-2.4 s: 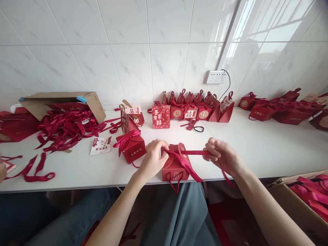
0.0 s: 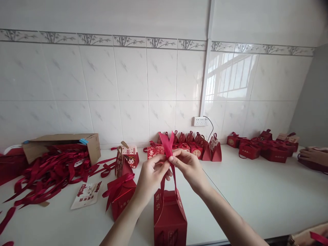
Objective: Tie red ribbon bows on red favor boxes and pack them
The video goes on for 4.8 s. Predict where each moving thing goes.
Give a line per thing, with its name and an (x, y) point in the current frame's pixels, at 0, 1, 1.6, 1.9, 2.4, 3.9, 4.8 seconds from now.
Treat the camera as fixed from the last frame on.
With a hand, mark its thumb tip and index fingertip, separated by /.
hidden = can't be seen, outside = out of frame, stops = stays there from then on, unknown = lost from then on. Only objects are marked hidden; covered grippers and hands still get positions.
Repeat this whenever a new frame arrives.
red favor box with cord handles: (170, 219) (169, 220) (170, 218) (171, 218) (170, 218) (171, 219) (174, 212)
red satin ribbon: (169, 156) (166, 162) (164, 166) (164, 167) (163, 170) (170, 168) (176, 201)
left hand: (172, 160)/(173, 162) (167, 154)/(168, 166) (165, 156)/(170, 160) (168, 162)/(172, 166) (166, 162)/(171, 168) (162, 168)/(164, 169) (130, 204)/(127, 210)
right hand: (170, 159)/(172, 161) (165, 160)/(172, 163) (171, 174)/(167, 180) (164, 177)/(170, 168) (160, 187)/(174, 182) (188, 151)/(193, 156) (229, 188)/(240, 198)

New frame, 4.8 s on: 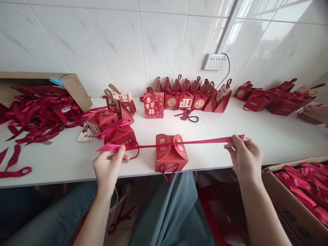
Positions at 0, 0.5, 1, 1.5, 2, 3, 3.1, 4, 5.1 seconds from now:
left hand: (125, 145)/(123, 150) (148, 146)/(149, 147) (156, 147)/(147, 155) (157, 153)/(153, 148) (156, 149)/(152, 159) (175, 133)/(179, 134) (175, 132)/(174, 132) (172, 146)/(174, 146) (171, 140)/(174, 146)
right hand: (231, 134)/(237, 142) (200, 142)/(199, 144) (186, 145)/(190, 152) (188, 147)/(191, 154) (172, 140)/(170, 144) (173, 144)/(174, 135) (174, 144)/(175, 135) (175, 143)/(177, 140) (178, 144)/(176, 148)

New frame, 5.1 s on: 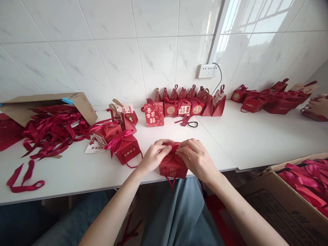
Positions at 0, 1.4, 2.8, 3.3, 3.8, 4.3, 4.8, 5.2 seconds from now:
red favor box with cord handles: (173, 163) (173, 163) (173, 163) (174, 164) (175, 168) (180, 156) (179, 155) (177, 158)
red satin ribbon: (173, 150) (172, 153) (175, 153) (174, 155) (175, 161) (182, 146) (181, 145) (176, 148)
left hand: (172, 146)/(176, 152) (166, 152)/(164, 157) (161, 144)/(162, 150) (171, 138)/(166, 141) (157, 147)/(159, 155) (166, 208)/(168, 217) (166, 152)/(163, 160) (165, 181)/(164, 193)
right hand: (178, 149)/(177, 153) (178, 150)/(188, 160) (193, 145)/(191, 152) (178, 134)/(180, 139) (201, 156)/(198, 146) (212, 154)/(216, 148) (181, 167)/(197, 140) (193, 166)/(190, 140)

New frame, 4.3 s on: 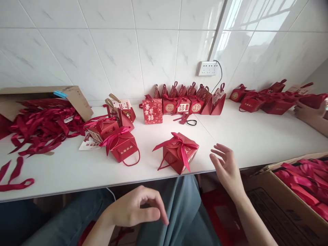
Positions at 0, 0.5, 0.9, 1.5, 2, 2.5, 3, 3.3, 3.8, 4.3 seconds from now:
red favor box with cord handles: (178, 154) (177, 153) (176, 156) (177, 158) (176, 159) (176, 159) stops
red satin ribbon: (181, 144) (180, 143) (174, 146) (176, 148) (176, 150) (174, 148) stops
left hand: (164, 209)/(165, 217) (164, 151)/(161, 158) (163, 181)/(162, 192) (175, 148)/(176, 147) (176, 147)/(176, 150) (170, 139)/(168, 136) (163, 143)/(161, 150) (162, 145)/(160, 153) (171, 159)/(162, 171) (160, 152)/(156, 158)
right hand: (211, 152)/(214, 146) (179, 166)/(196, 139) (192, 165)/(189, 138) (187, 160)/(195, 173) (186, 168)/(193, 177) (198, 138)/(201, 153) (183, 140)/(189, 150) (185, 140)/(189, 151) (184, 152)/(183, 154) (188, 163)/(179, 158)

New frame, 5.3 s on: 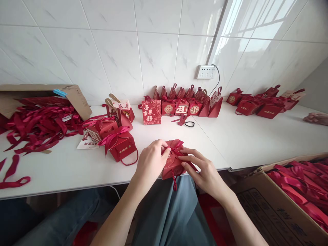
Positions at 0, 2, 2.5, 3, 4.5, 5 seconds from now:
red satin ribbon: (174, 150) hidden (167, 151) (169, 149) stops

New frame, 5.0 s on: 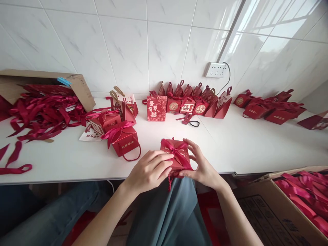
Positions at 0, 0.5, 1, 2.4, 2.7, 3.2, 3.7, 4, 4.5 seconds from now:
red favor box with cord handles: (175, 157) (174, 159) (174, 159) (176, 165) (178, 163) (183, 167) (174, 166) (174, 168) (175, 164)
red satin ribbon: (175, 150) (174, 152) (173, 151) (175, 160) (179, 162) (187, 169) (179, 163) (178, 164) (183, 163)
left hand: (167, 166)/(173, 166) (157, 174)/(165, 173) (167, 158)/(161, 159) (166, 154)/(160, 148) (177, 174)/(181, 178) (185, 189)/(191, 196) (174, 170)/(178, 166) (172, 174)/(177, 169) (177, 177)/(180, 175)
right hand: (179, 173)/(184, 139) (178, 175)/(185, 140) (180, 171)/(187, 140) (182, 184)/(200, 148) (182, 184)/(203, 149) (185, 192)/(215, 157) (177, 187)/(193, 154) (193, 185)/(189, 156) (179, 177)/(170, 164)

